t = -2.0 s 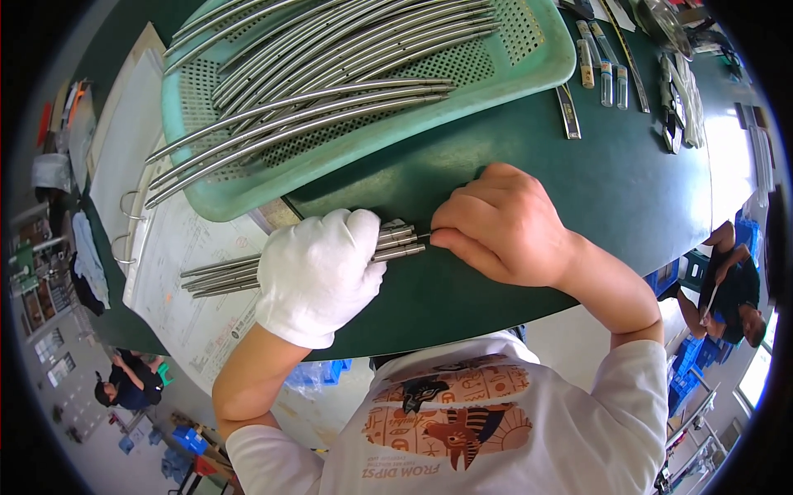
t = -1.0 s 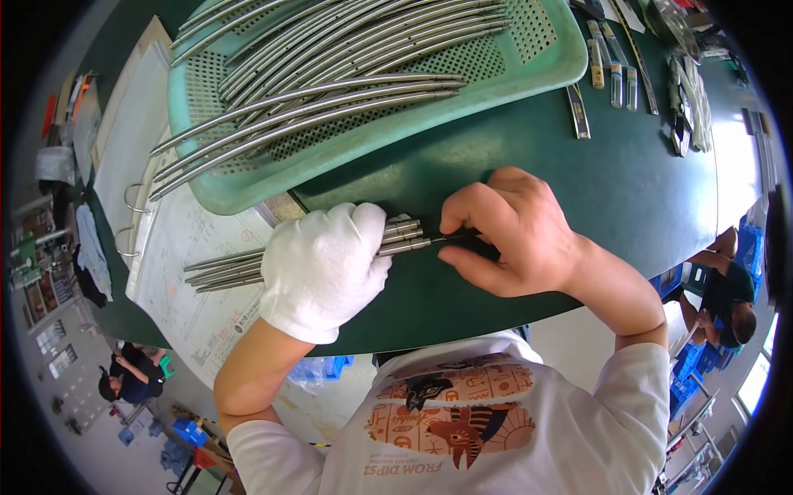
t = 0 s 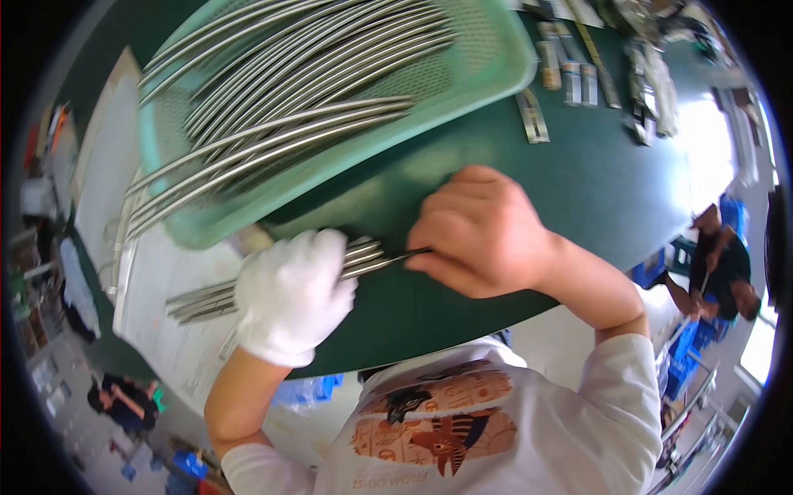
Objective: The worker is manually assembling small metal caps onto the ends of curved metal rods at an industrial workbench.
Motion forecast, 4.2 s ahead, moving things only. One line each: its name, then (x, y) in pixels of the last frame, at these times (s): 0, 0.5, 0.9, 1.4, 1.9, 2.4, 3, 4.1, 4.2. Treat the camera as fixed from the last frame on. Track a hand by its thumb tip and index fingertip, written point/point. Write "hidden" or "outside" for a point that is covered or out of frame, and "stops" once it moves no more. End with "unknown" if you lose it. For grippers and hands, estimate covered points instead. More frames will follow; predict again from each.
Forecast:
thin dark gauge pin: (411, 254) (398, 255) (383, 262) (391, 260) (378, 264) (373, 260) (379, 255) stops
left hand: (346, 271)/(331, 254) (329, 275)/(322, 251) (329, 275)/(321, 252) (330, 275)/(325, 252) (328, 278)/(322, 253) (324, 270)/(315, 247) (331, 258)/(314, 255) (327, 257)/(314, 247) (327, 258)/(315, 248)
right hand: (417, 258)/(431, 239) (401, 265)/(420, 241) (396, 266)/(416, 242) (397, 270)/(410, 244) (391, 271)/(400, 256) (381, 274)/(400, 254) (385, 271)/(392, 249) (385, 262)/(394, 240) (389, 258)/(396, 237)

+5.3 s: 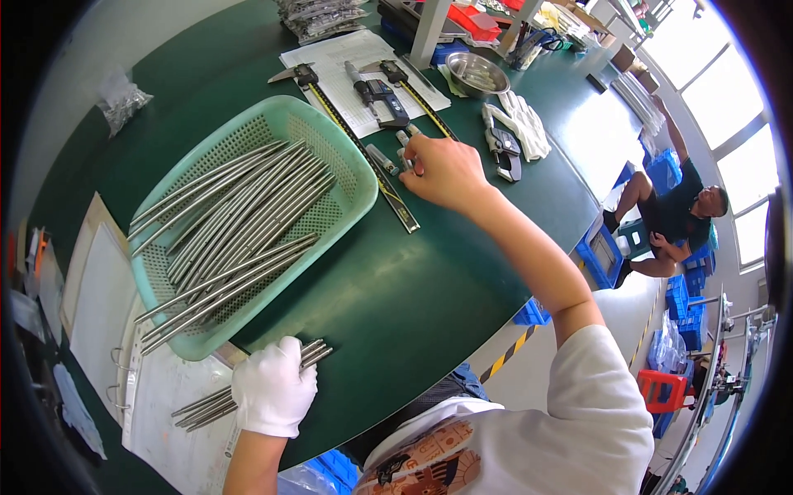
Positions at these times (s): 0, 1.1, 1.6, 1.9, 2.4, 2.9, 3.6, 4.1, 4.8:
clear labelled plastic gauge tube: hidden hidden hidden hidden hidden hidden (347, 314) (337, 328) (338, 341)
small plastic vial: (410, 134) (491, 135) (466, 150) (457, 165) stops
left hand: (306, 365)/(289, 359) (305, 372)/(289, 363) (301, 373)/(287, 363) (300, 374)/(288, 364) (303, 370)/(289, 362) (307, 368)/(290, 363) (337, 349)/(315, 315) (331, 344)/(312, 348) (341, 350)/(315, 363)
right hand: (408, 173)/(412, 160) (494, 145)/(481, 138) (470, 158)/(466, 143) (468, 168)/(471, 158) (445, 128)/(445, 125) (429, 109)/(431, 108) (361, 320)/(352, 303) (338, 339)/(334, 320) (336, 350)/(360, 328)

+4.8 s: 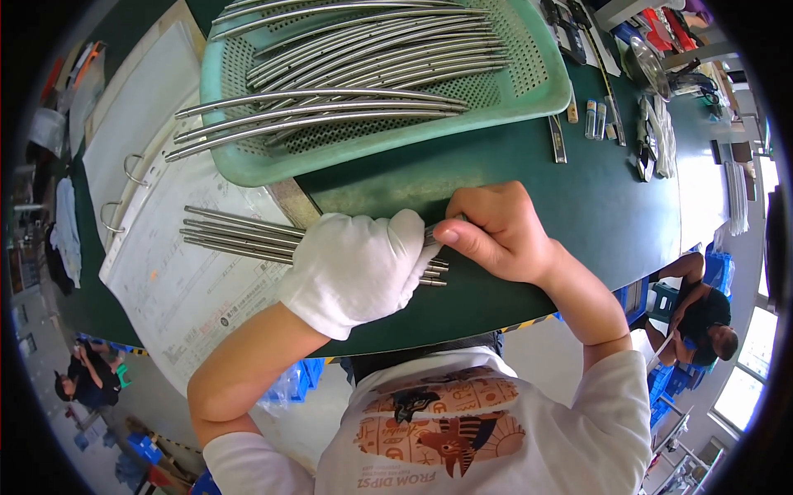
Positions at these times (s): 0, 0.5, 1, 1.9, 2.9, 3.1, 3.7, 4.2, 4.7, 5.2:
bundle of steel rods: (297, 246) (297, 246) (297, 246) (297, 246) (297, 246) (297, 246) (297, 246) (304, 243) (310, 245) (338, 80)
thin steel gauge pin: hidden hidden hidden hidden (600, 157) (600, 157) (600, 157) (586, 149) (595, 176) hidden
clear labelled plastic gauge tube: (434, 233) (441, 222) (438, 225) (417, 232) (450, 229) (440, 233) (608, 176) (610, 111) stops
left hand: (429, 244)/(393, 247) (417, 246)/(391, 244) (419, 244)/(386, 244) (417, 241)/(386, 244) (424, 242)/(391, 245) (423, 245)/(390, 247) (441, 293)/(398, 218) (384, 251)/(383, 231) (395, 232)/(380, 227) (447, 111)/(424, 84)
right hand: (434, 243)/(461, 229) (449, 240)/(442, 212) (457, 228)/(456, 216) (581, 167)/(584, 166) (464, 236)/(456, 213) (457, 242)/(444, 221) (589, 182)/(595, 163) (602, 162)/(602, 149) (594, 181)/(598, 172) (573, 137)/(571, 123)

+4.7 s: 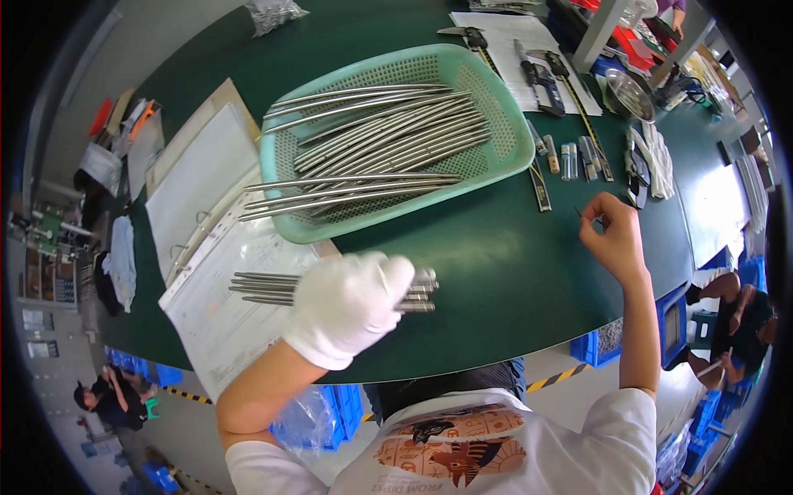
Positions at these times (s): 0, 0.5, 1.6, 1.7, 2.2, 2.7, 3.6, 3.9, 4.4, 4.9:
bundle of steel rods: (335, 291) (355, 168) (366, 169) (355, 146) (345, 93) (344, 170) (367, 177) (372, 180) (373, 174) (370, 141)
left hand: (400, 283)/(386, 278) (442, 184)/(422, 164) (446, 174)/(432, 165) (457, 124)/(430, 122) (259, 2)/(292, 37) (284, 141)/(288, 155) (275, 224)/(264, 156) (315, 194)/(335, 147) (320, 195)/(326, 173) (316, 122)/(324, 111)
right hand: (585, 221)/(588, 211) (558, 185)/(553, 172) (550, 189)/(543, 177) (549, 188)/(542, 175) (544, 197)/(537, 185) (545, 205)/(546, 201) (540, 215)/(537, 207) (538, 216)/(535, 207) (530, 225)/(527, 221) (527, 227)/(524, 221)

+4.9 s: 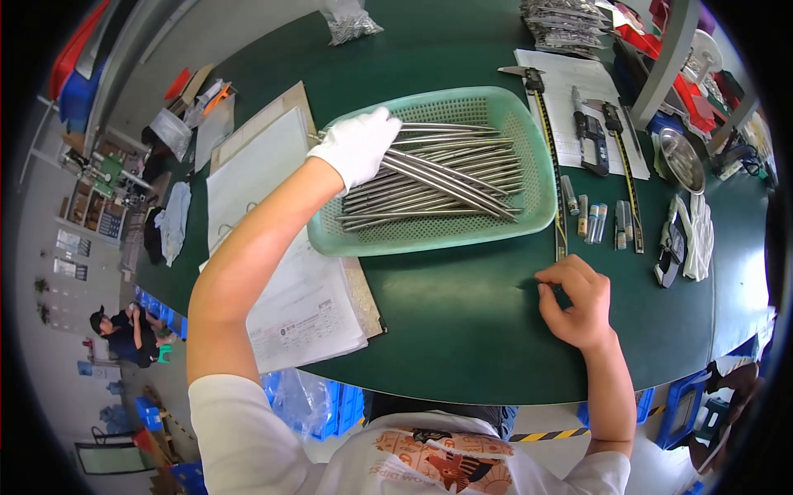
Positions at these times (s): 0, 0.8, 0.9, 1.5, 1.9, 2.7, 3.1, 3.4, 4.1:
bundle of steel rods: (421, 171) (410, 162) (405, 152) (281, 228) (390, 189) (416, 239) (372, 237) (336, 259) (325, 235)
thin steel gauge pin: hidden hidden hidden hidden hidden hidden (466, 243) (456, 240) (431, 232)
left hand: (375, 143)/(385, 134) (358, 145)/(360, 137) (351, 128)/(351, 123) (266, 142)/(255, 162) (396, 204)/(384, 198) (439, 296)/(435, 273) (441, 266)/(435, 250) (416, 269)/(418, 240) (383, 224)/(377, 212)
right hand: (547, 284)/(544, 278) (536, 285)/(534, 281) (536, 284)/(534, 279) (548, 273)/(547, 268) (391, 294)/(423, 236) (416, 296)/(432, 264) (492, 265)/(472, 229) (431, 283)/(391, 194) (453, 253)/(460, 244)

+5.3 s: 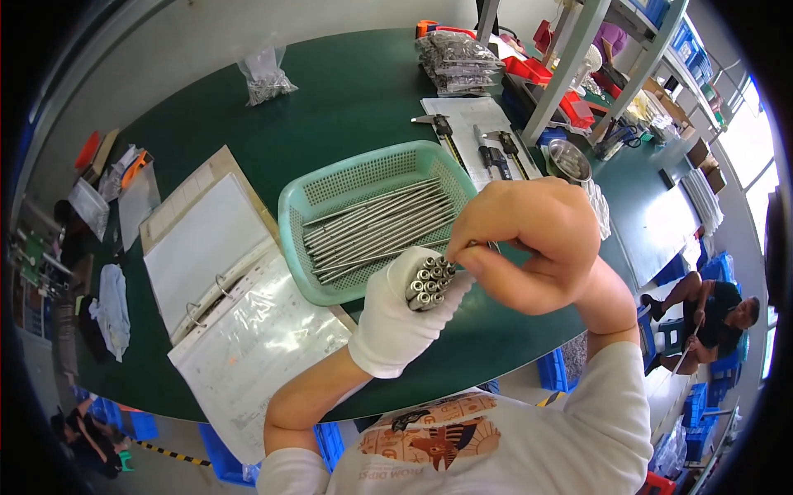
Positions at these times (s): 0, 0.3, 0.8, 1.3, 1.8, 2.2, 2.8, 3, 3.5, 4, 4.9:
thin steel gauge pin: (463, 251) (455, 237) (442, 261) hidden hidden hidden (438, 246) (434, 250) hidden hidden hidden
right hand: (474, 247)/(465, 244) (465, 236)/(453, 231) (472, 241)/(466, 236) (461, 237)/(458, 235) (443, 248)/(479, 235) (434, 249)/(465, 237) (443, 219)/(470, 217) (439, 228)/(465, 220) (430, 235)/(460, 228) (436, 219)/(470, 215) (417, 246)/(447, 235)

